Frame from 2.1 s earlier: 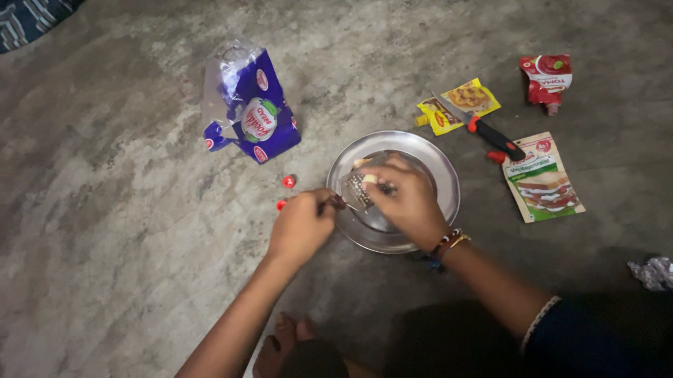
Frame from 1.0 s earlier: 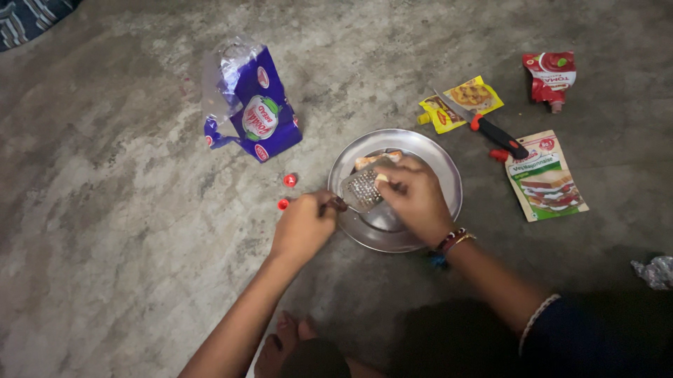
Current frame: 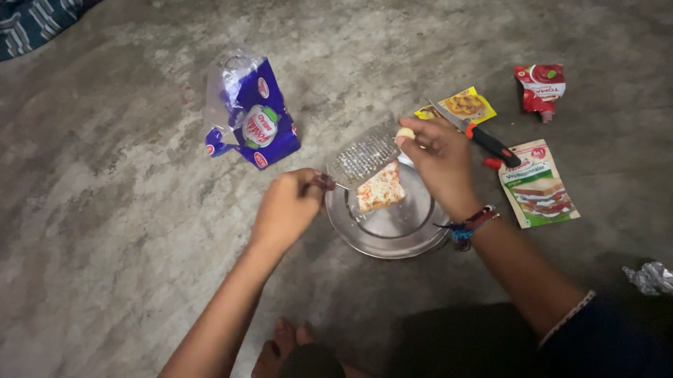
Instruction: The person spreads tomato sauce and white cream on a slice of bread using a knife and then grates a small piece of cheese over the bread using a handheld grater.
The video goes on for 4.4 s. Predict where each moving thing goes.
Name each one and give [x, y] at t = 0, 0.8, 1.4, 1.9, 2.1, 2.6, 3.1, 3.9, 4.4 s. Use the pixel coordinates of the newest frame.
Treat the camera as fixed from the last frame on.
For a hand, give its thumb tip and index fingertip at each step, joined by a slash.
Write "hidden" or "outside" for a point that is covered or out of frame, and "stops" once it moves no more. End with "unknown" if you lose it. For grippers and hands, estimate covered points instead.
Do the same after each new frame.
handheld metal grater: [362, 161] [357, 173] [352, 170] [355, 170] [362, 165] [358, 164] [363, 156] [377, 164] [374, 162]
small piece of cheese: [405, 134] [363, 153] [359, 154] [361, 153] [373, 144] [370, 148] [388, 140] [402, 151] [395, 151]
left hand: [316, 185]/[330, 184] [331, 190]/[338, 184] [331, 181]/[339, 179] [335, 179]/[340, 176] [333, 179]/[340, 171] [331, 180]/[339, 176] [329, 177]/[338, 176] [346, 182]/[353, 179] [345, 179]/[352, 177]
right hand: [399, 141]/[401, 123] [361, 159]/[360, 147] [359, 160]/[357, 146] [361, 158]/[358, 147] [370, 148]/[369, 136] [367, 152]/[366, 139] [387, 145]/[386, 132] [399, 155]/[401, 144] [395, 157]/[393, 144]

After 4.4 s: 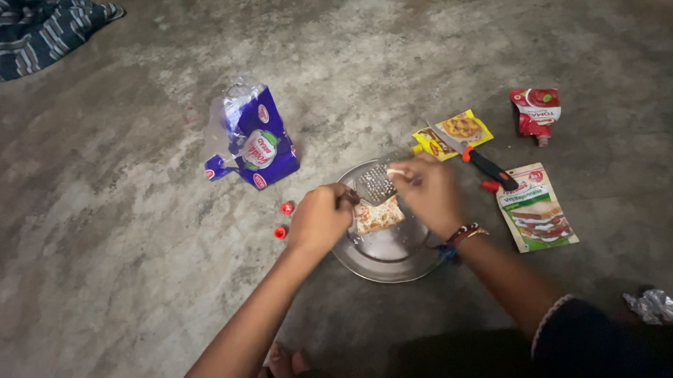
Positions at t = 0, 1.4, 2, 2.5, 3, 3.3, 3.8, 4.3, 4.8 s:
handheld metal grater: [373, 184] [376, 184] [381, 197] [383, 197] [384, 193] [384, 190] [369, 182] [353, 190] [350, 194]
small piece of cheese: [394, 172] [408, 172] [410, 194] [416, 193] [412, 189] [409, 186] [413, 174] [369, 189] [365, 191]
left hand: [344, 200]/[352, 197] [337, 205]/[345, 201] [344, 219]/[354, 215] [347, 219]/[356, 215] [345, 215]/[357, 211] [344, 213]/[353, 209] [326, 205]/[339, 203] [319, 215]/[330, 213] [319, 216]/[330, 213]
right hand: [394, 178]/[392, 166] [408, 177]/[407, 164] [407, 198]/[406, 187] [414, 200]/[410, 187] [410, 195]/[405, 182] [408, 191]/[404, 179] [411, 181]/[411, 168] [367, 192]/[364, 185] [362, 196]/[359, 188]

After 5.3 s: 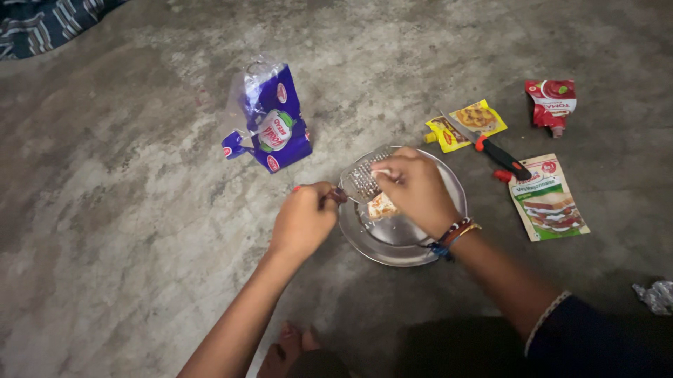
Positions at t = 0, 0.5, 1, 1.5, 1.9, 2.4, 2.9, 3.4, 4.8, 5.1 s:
handheld metal grater: [363, 177] [363, 176] [371, 172] [373, 175] [376, 176] [378, 176] [375, 174] [378, 161] [375, 158] [373, 163]
small piece of cheese: [380, 172] [383, 169] [418, 164] [420, 192] [426, 185] [425, 192] hidden hidden hidden hidden
left hand: [328, 200]/[339, 196] [327, 200]/[338, 196] [329, 198]/[337, 193] [333, 205]/[339, 201] [337, 203]/[343, 200] [336, 205]/[348, 205] [336, 206]/[340, 198] [345, 199]/[345, 184] [347, 199]/[342, 180] [346, 204]/[341, 190]
right hand: [376, 177]/[373, 169] [381, 175]/[378, 167] [415, 172]/[417, 157] [426, 197]/[425, 182] [431, 190]/[429, 178] [431, 191]/[430, 184] [421, 197]/[412, 181] [411, 200]/[402, 174] [402, 197]/[400, 180] [408, 195]/[404, 181]

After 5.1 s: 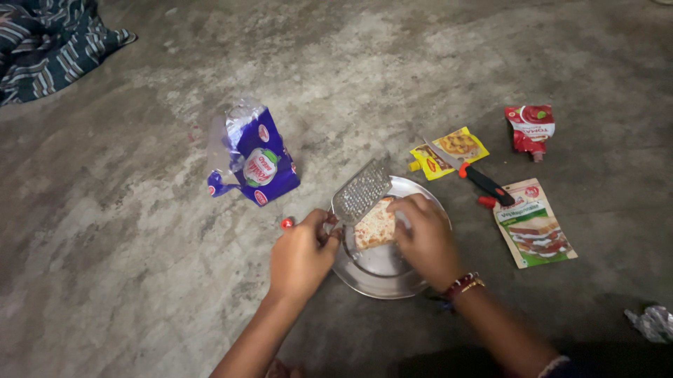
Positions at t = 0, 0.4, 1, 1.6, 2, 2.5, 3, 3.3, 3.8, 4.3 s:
handheld metal grater: [361, 193] [359, 193] [356, 197] [366, 202] [380, 197] [383, 197] [366, 182] [357, 189] [353, 190] [351, 192]
left hand: [337, 235]/[331, 220] [333, 235]/[328, 219] [337, 230]/[340, 235] [340, 237]/[339, 251] [355, 237]/[360, 245] [365, 235]/[369, 244] [346, 223]/[350, 233] [337, 228]/[340, 238] [335, 231]/[337, 241] [333, 229]/[335, 241]
right hand: [397, 223]/[392, 209] [402, 214]/[399, 198] [386, 221]/[392, 218] [413, 202]/[400, 188] [411, 194]/[401, 184] [413, 206]/[393, 192] [392, 202]/[391, 200] [389, 188]/[392, 193] [375, 200]/[392, 195] [380, 194]/[389, 195]

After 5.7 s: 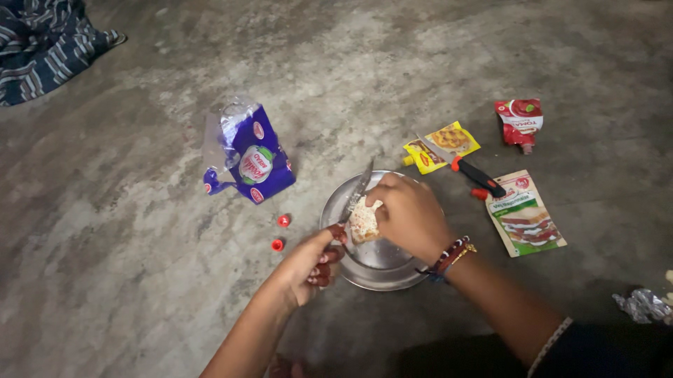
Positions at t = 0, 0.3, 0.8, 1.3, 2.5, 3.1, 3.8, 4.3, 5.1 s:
left hand: [338, 233]/[342, 241] [336, 226]/[341, 239] [339, 232]/[342, 241] [338, 229]/[340, 240] [359, 226]/[361, 235] [347, 215]/[354, 222] [339, 214]/[346, 225] [340, 219]/[345, 229] [340, 216]/[352, 237]
right hand: [382, 209]/[373, 202] [371, 200]/[380, 199] [379, 197]/[370, 190] [372, 207]/[376, 198] [378, 211]/[370, 204] [380, 210]/[374, 205] [369, 197]/[376, 199] [378, 201]/[387, 199] [386, 209]/[368, 193]

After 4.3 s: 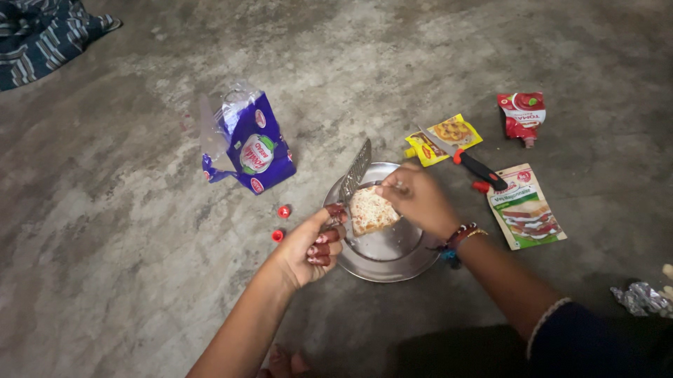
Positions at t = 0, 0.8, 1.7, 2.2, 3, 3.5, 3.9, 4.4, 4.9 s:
handheld metal grater: [355, 173] [362, 184] [362, 171] [363, 172] [368, 174] [371, 177] [364, 178] [373, 177] [363, 179]
left hand: [338, 210]/[343, 220] [339, 207]/[350, 228] [341, 195]/[353, 215] [344, 199]/[355, 216] [347, 198]/[358, 222] [350, 203]/[360, 224] [343, 204]/[354, 224] [353, 204]/[360, 228] [342, 206]/[350, 225]
right hand: [377, 193]/[386, 191] [385, 201]/[368, 184] [392, 212]/[367, 187] [393, 209]/[374, 182] [381, 205]/[371, 190] [370, 205]/[371, 199] [376, 212]/[376, 205] [373, 208]/[372, 202] [380, 219]/[379, 211]

